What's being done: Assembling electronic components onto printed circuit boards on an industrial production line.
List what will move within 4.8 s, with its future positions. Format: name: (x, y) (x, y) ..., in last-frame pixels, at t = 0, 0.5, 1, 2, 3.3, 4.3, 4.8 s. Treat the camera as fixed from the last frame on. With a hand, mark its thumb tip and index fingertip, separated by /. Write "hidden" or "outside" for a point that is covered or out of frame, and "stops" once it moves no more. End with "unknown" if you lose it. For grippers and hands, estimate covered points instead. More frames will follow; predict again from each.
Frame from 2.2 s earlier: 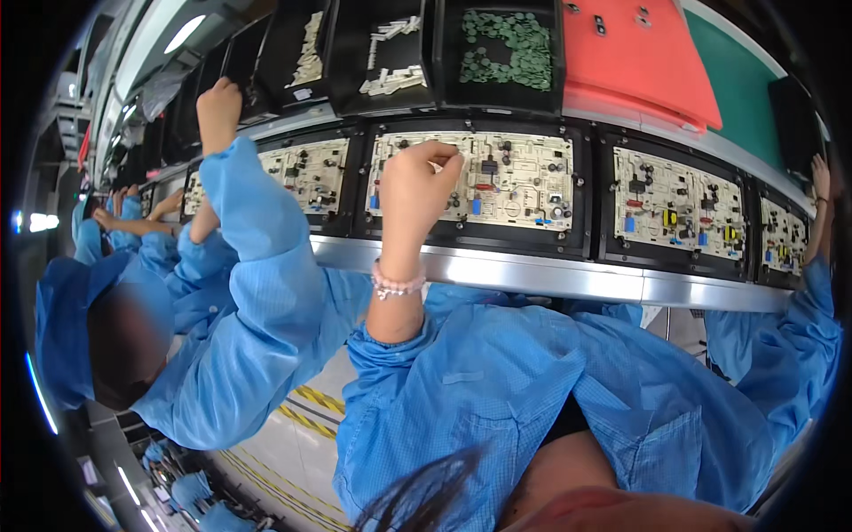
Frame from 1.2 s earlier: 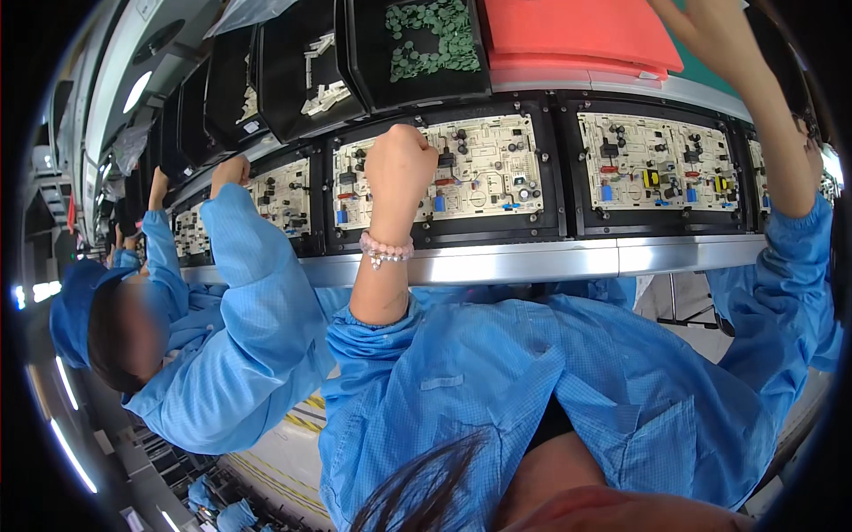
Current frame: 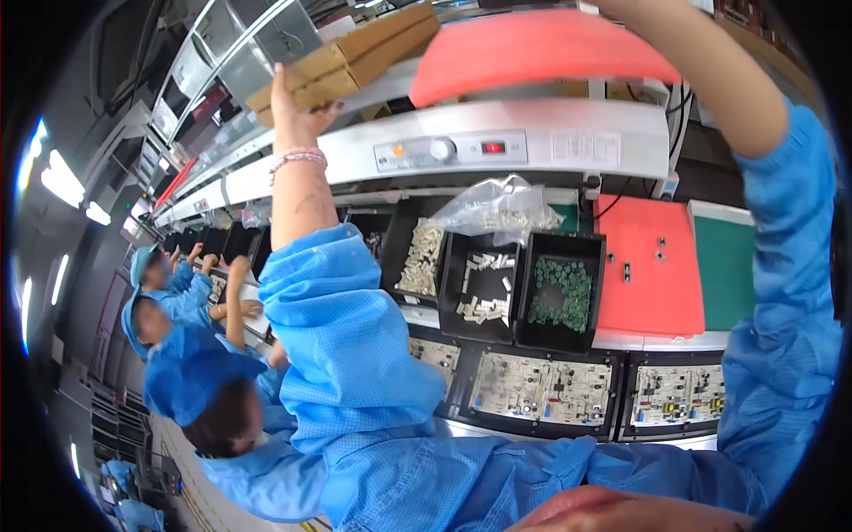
cardboard tray of yellow transformers: (346, 64) (366, 62) (346, 102) (367, 150) (747, 346) (746, 317) (705, 373)
red foam sheet: (539, 56) (564, 84) (502, 35) hidden hidden hidden hidden
left hand: (279, 64)/(306, 76) (297, 85)/(312, 92) (239, 115)/(259, 111) (222, 180)/(210, 156) (729, 236)/(730, 257) (762, 201)/(751, 204) (619, 292)/(628, 282)
right hand: outside outside (381, 8)/(390, 29) (503, 12)/(512, 64) (761, 390)/(756, 378) (735, 352)/(735, 349) (735, 335)/(738, 344)

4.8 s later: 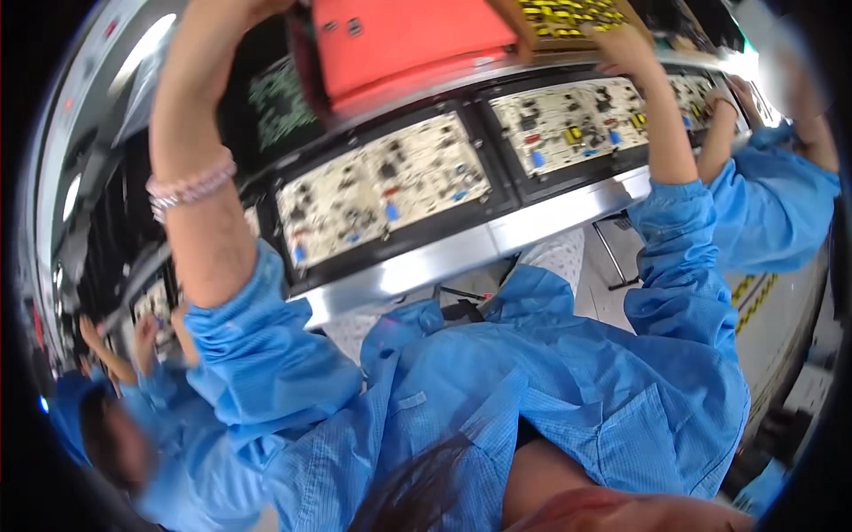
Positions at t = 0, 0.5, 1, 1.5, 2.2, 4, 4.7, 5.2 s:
cardboard tray of yellow transformers: (572, 21) (538, 39) stops
yellow transformer: hidden hidden (492, 56) (460, 158) (451, 163) (443, 170) stops
green disc component: hidden hidden hidden hidden hidden (383, 203) (398, 192) hidden
left hand: outside (265, 140)/(273, 133) (287, 143)/(288, 139) (282, 167)/(285, 157) (332, 253)/(333, 248) (390, 195)/(389, 198) (389, 190)/(384, 190) (449, 179)/(444, 173)
right hand: (580, 29)/(592, 44) (525, 26)/(538, 22) (504, 49)/(488, 43) (474, 140)/(452, 140) (465, 178)/(439, 146) (399, 40)/(413, 56) (455, 105)/(461, 104) (443, 43)/(450, 41)

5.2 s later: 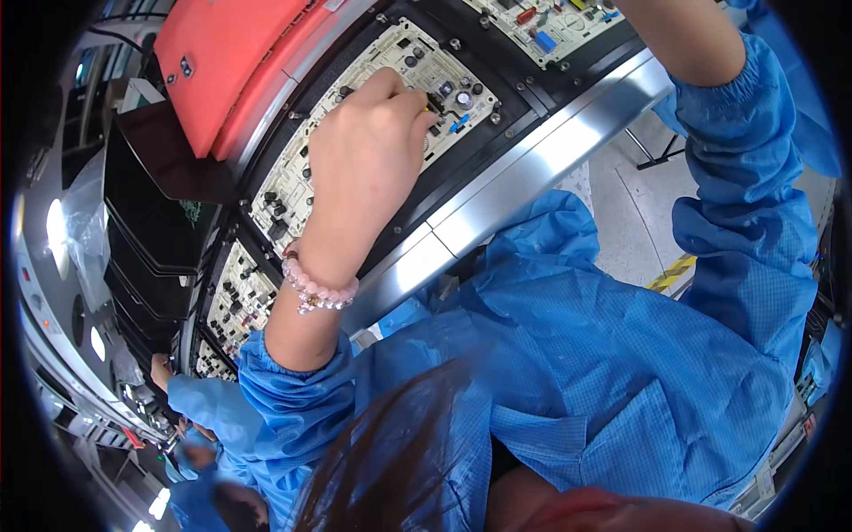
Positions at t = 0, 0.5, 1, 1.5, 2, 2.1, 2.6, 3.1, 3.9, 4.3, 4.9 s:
small gray component: hidden hidden hidden (414, 47) (459, 54) (458, 55) (461, 68) (459, 74) (458, 70) (458, 65) hidden
small white connector: hidden hidden hidden hidden hidden hidden hidden hidden (171, 267) (273, 246) (276, 210)
left hand: (429, 116)/(419, 110) (290, 131)/(280, 107) (208, 195)/(203, 181) (163, 201)/(155, 194) (183, 260)/(177, 257) (180, 262)/(174, 262) (176, 274)/(173, 269) (181, 280)/(175, 278) (171, 289)/(168, 273) (264, 248)/(259, 238) (263, 221)/(257, 196)
right hand: outside outside outside (417, 58)/(386, 45) (469, 55)/(438, 52) (470, 55)/(442, 54) (473, 62)/(459, 60) (463, 61)/(456, 65) (461, 62)/(453, 59) (466, 49)/(449, 49) (218, 79)/(226, 73)

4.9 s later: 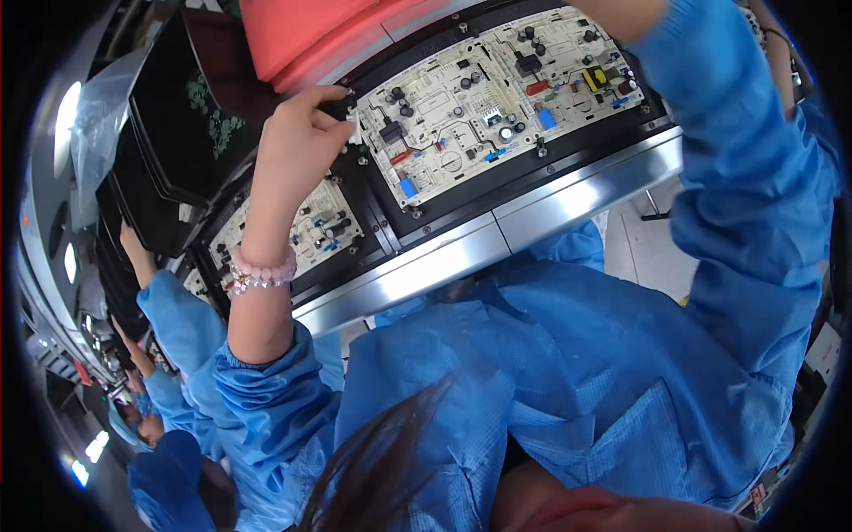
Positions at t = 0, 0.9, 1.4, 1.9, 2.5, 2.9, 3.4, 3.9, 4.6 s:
small white connector: (354, 129) (356, 144) (352, 148) (381, 123) hidden hidden hidden hidden hidden
small gray component: hidden hidden hidden hidden outside (497, 57) (521, 55) (503, 95) (508, 88)
green disc component: hidden hidden hidden hidden hidden hidden hidden (368, 174) (406, 147)
left hand: (336, 135)/(334, 108) (354, 133)/(334, 103) (352, 139)/(335, 108) (364, 126)/(337, 101) (217, 139)/(216, 127) (208, 139)/(205, 126) (163, 147)/(166, 137) (364, 187)/(365, 171) (389, 149)/(398, 144)
right hand: outside (293, 5)/(306, 9) outside/(357, 8) unknown

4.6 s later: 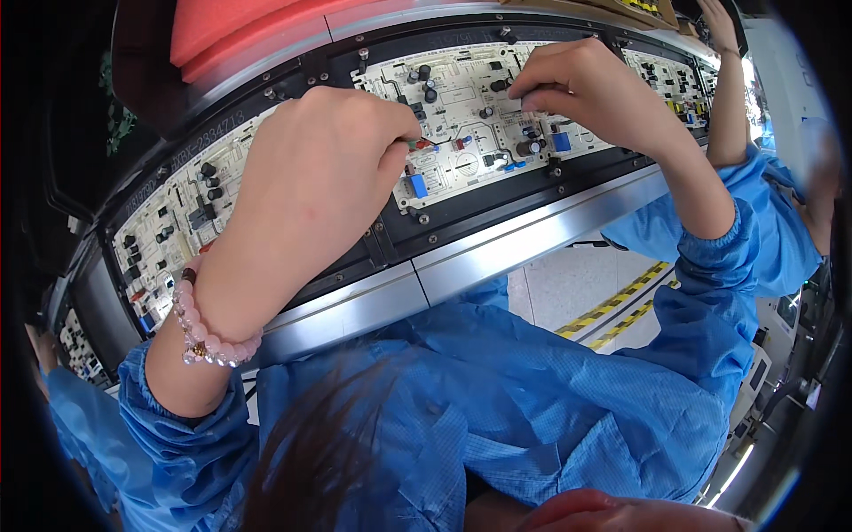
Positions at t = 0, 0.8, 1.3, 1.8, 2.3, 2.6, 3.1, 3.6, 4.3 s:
small gray component: (515, 104) (520, 112) (528, 107) (510, 111) (520, 109) (547, 101) hidden hidden hidden
left hand: (392, 142)/(400, 138) (421, 139)/(419, 140) (435, 131)/(433, 129) (406, 134)/(408, 132) (422, 140)/(413, 132) (445, 85)/(430, 65) unknown
right hand: (528, 102)/(517, 88) (535, 112)/(527, 98) (546, 113)/(531, 97) (533, 119)/(521, 104) (538, 112)/(527, 97) (561, 105)/(549, 90) outside outside (549, 160)/(525, 110)

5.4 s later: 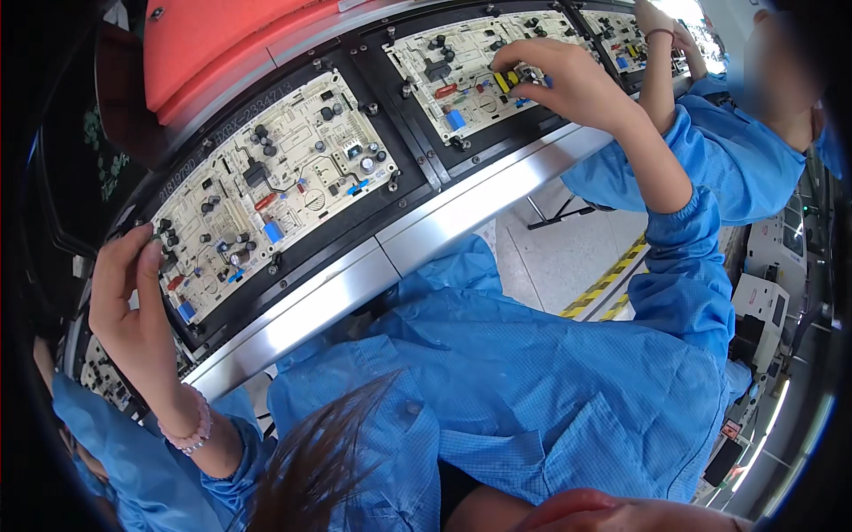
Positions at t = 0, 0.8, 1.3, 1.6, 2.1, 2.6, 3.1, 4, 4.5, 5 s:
yellow transformer: (507, 81) (508, 76) (515, 74) (555, 56) stops
green disc component: (156, 235) (183, 249) (239, 220) (277, 203) (272, 204) hidden hidden hidden hidden (253, 164)
left hand: (147, 249)/(143, 233) (174, 260)/(172, 246) (237, 223)/(230, 214) (266, 208)/(262, 203) (260, 211)/(258, 205) (255, 202)/(252, 195) (248, 200)/(248, 200) (262, 177)/(263, 168) (267, 196)/(268, 178) (258, 183)/(250, 167)
right hand: (516, 91)/(496, 64) (515, 84)/(505, 69) (502, 94)/(491, 77) (454, 194)/(437, 169) (427, 205)/(410, 190) (423, 203)/(408, 187) (423, 201)/(407, 186) (418, 199)/(405, 184) (368, 199)/(357, 169) (277, 176)/(282, 159)

